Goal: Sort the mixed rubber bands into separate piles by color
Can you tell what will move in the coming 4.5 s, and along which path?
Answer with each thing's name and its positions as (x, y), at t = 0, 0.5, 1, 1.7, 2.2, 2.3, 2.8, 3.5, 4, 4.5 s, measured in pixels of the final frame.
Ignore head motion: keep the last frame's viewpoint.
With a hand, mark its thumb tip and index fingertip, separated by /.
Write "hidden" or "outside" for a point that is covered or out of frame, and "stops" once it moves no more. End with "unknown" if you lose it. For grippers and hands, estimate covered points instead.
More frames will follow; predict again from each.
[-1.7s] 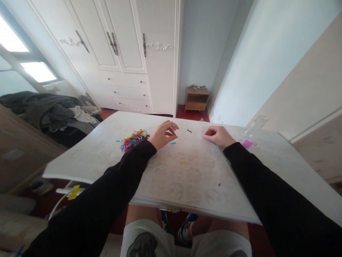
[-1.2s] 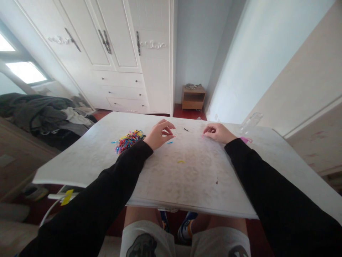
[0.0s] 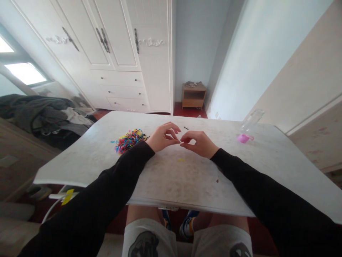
orange rubber band: (181, 142) (195, 134) (193, 146) (194, 148) (193, 148) (193, 148) (190, 152) (189, 155) stops
blue rubber band: (170, 141) (170, 141) (163, 136) stops
yellow rubber band: (181, 160) (181, 160) (181, 160) (183, 159) (187, 156) (187, 157) (175, 169) stops
left hand: (182, 143)/(179, 134) (167, 141)/(171, 137) (164, 138)/(168, 134) (180, 161)/(181, 161) (185, 156)/(188, 157) (184, 157)/(185, 159) (175, 169)/(174, 169) (176, 171)/(175, 169) (143, 125)/(143, 126) (134, 130)/(136, 127)
right hand: (181, 145)/(182, 144) (198, 136)/(194, 136) (197, 145)/(193, 145) (195, 148)/(198, 149) (194, 148)/(197, 149) (195, 148)/(197, 149) (192, 152)/(194, 154) (190, 146)/(190, 149) stops

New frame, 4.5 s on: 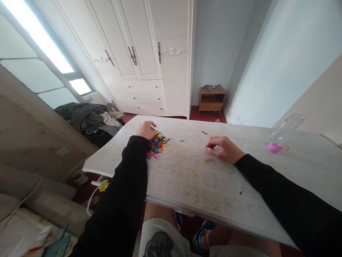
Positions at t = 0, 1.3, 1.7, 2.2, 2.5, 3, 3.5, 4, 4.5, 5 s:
yellow rubber band: hidden (188, 137) (193, 143) (194, 168) (194, 173) stops
black rubber band: hidden hidden hidden hidden hidden (168, 139) (183, 136) (196, 143) (206, 130) (205, 134)
left hand: (155, 133)/(157, 130) (191, 139)/(189, 134) (197, 144)/(193, 140) (173, 129)/(176, 125) (167, 130)/(169, 127) (168, 141)/(168, 140) (183, 137)/(182, 138) (197, 147)/(193, 146) (187, 138)/(187, 139) (162, 132)/(164, 133)
right hand: (209, 149)/(208, 152) (203, 149)/(197, 146) (200, 153)/(192, 149) (196, 167)/(194, 170) (196, 174)/(195, 175) (197, 163)/(195, 165) (200, 154)/(196, 155) (200, 153)/(194, 149) (210, 141)/(205, 135) (209, 139)/(205, 134)

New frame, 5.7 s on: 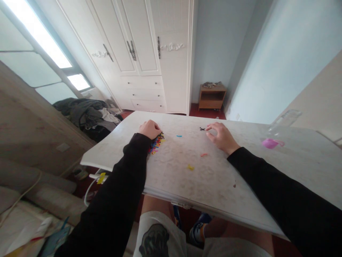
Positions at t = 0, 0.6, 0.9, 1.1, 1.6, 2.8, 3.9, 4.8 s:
orange rubber band: (204, 155) (204, 155) (204, 155) (204, 155) (203, 155) (205, 156) (211, 162) (211, 161)
yellow rubber band: (191, 168) (191, 168) (191, 168) (191, 168) (191, 168) (183, 156) (184, 160) (183, 161)
yellow rubber band: (191, 166) (191, 166) (191, 166) (191, 166) (191, 166) (182, 155) (184, 159) (183, 160)
blue rubber band: hidden (167, 124) (179, 134) (179, 134) hidden (180, 136) stops
left hand: (159, 132)/(159, 133) (169, 126)/(170, 127) (181, 135)/(182, 136) (180, 136)/(181, 135) (179, 136)/(182, 136) (181, 158)/(179, 159) (184, 163)/(184, 159) (165, 138)/(164, 140)
right hand: (207, 133)/(206, 132) (209, 132)/(207, 132) (208, 132)/(207, 133) (208, 132)/(207, 134) (202, 156)/(205, 155) (204, 158)/(209, 156) (211, 163)/(213, 161) (224, 125)/(224, 128)

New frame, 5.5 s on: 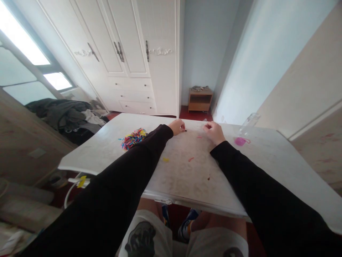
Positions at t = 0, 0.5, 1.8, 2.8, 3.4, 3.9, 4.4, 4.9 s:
black rubber band: (185, 131) (167, 128) stops
black rubber band: (185, 131) (167, 128) stops
blue rubber band: (163, 137) (163, 137) (166, 144) stops
left hand: (183, 131)/(183, 131) (164, 128)/(164, 129) (165, 144)/(165, 145) (143, 127)/(145, 128) (140, 134)/(143, 134) (144, 132)/(145, 132) (146, 134)/(148, 134) (148, 131)/(150, 130)

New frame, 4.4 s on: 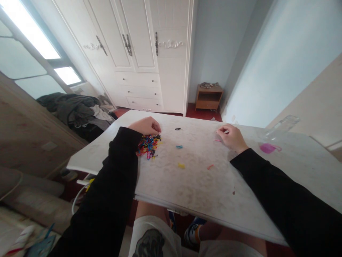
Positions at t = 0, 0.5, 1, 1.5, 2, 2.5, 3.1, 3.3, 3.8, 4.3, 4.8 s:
yellow rubber band: hidden (158, 132) (183, 155) (182, 165) stops
pink rubber band: hidden hidden hidden hidden hidden hidden hidden hidden hidden (155, 135) (172, 131)
left hand: (158, 134)/(160, 134) (160, 131)/(162, 129) (184, 158)/(187, 153) (183, 165)/(189, 159) (163, 133)/(162, 134) (160, 137)/(161, 137) (162, 131)/(162, 133) (162, 131)/(162, 134) (157, 132)/(157, 133) (155, 137)/(153, 137) (173, 132)/(172, 133)
right hand: (219, 131)/(218, 134) (218, 131)/(218, 134) (218, 131)/(218, 134) (219, 130)/(220, 133) (199, 145)/(195, 142) (207, 137)/(206, 138) (208, 136)/(208, 139) (208, 136)/(208, 140) (208, 136)/(207, 140) (207, 137)/(206, 141) (201, 141)/(198, 141)

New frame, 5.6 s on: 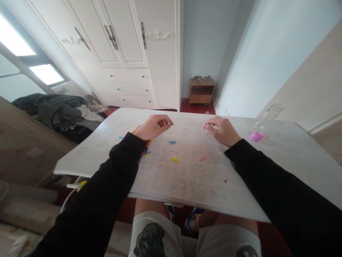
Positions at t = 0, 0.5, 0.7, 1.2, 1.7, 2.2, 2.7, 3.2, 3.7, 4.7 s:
pink rubber band: (205, 128) (209, 132) (210, 133) (210, 133) (210, 133) (210, 133) hidden hidden hidden hidden
red-orange rubber band: hidden hidden hidden hidden hidden (150, 131) (170, 130) (179, 136) (182, 138) (200, 159)
left hand: (172, 126)/(172, 126) (162, 121)/(163, 121) (157, 121)/(159, 122) (149, 136)/(149, 136) (149, 137)/(147, 138) (148, 132)/(146, 134) (169, 132)/(167, 132) (181, 138)/(177, 137) (181, 138)/(178, 135) (168, 127)/(169, 123)
right hand: (204, 126)/(204, 131) (207, 128)/(210, 135) (207, 128)/(209, 134) (207, 127)/(209, 133) (207, 127)/(208, 134) (206, 128)/(208, 134) (197, 135)/(195, 136) (187, 148)/(179, 141) (189, 145)/(183, 144) (204, 162)/(201, 158)

